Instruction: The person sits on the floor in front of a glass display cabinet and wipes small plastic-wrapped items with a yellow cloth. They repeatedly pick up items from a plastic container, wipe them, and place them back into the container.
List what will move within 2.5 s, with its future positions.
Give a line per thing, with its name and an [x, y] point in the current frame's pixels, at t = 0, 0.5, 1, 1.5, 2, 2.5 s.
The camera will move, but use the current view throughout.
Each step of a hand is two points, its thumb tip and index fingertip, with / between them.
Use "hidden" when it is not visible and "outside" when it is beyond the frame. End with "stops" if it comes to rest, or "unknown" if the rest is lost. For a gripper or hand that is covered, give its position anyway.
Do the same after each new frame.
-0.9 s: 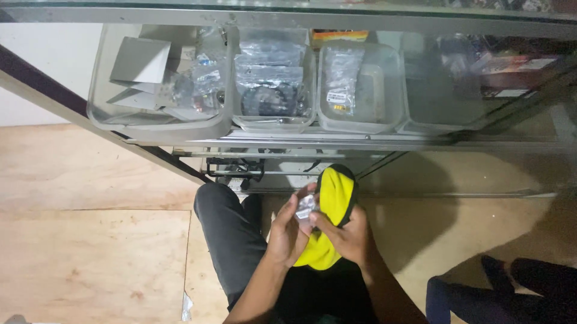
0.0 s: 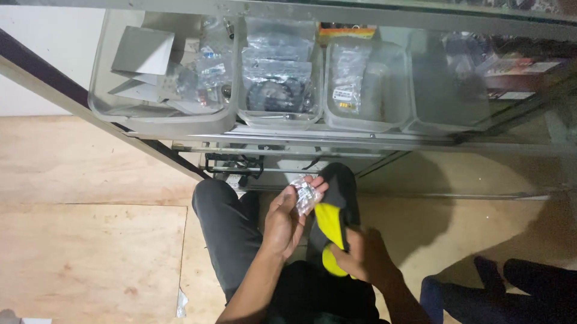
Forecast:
yellow cloth with dark edging: [332, 232] [307, 229] [333, 265] [337, 263] [338, 265] [334, 263]
small clear plastic packet: [305, 195] [307, 190] [325, 210] [376, 90] [357, 99] [350, 96]
left hand: [290, 187]/[311, 178] [287, 189]/[315, 184] [334, 210]/[339, 208] [354, 89]/[365, 89] [357, 85]/[355, 88] [332, 87]/[345, 86]
right hand: [334, 250]/[341, 249] [306, 241]/[308, 235] [334, 269]/[329, 259] [336, 268]/[331, 257] [341, 269]/[341, 265] [336, 266]/[336, 263]

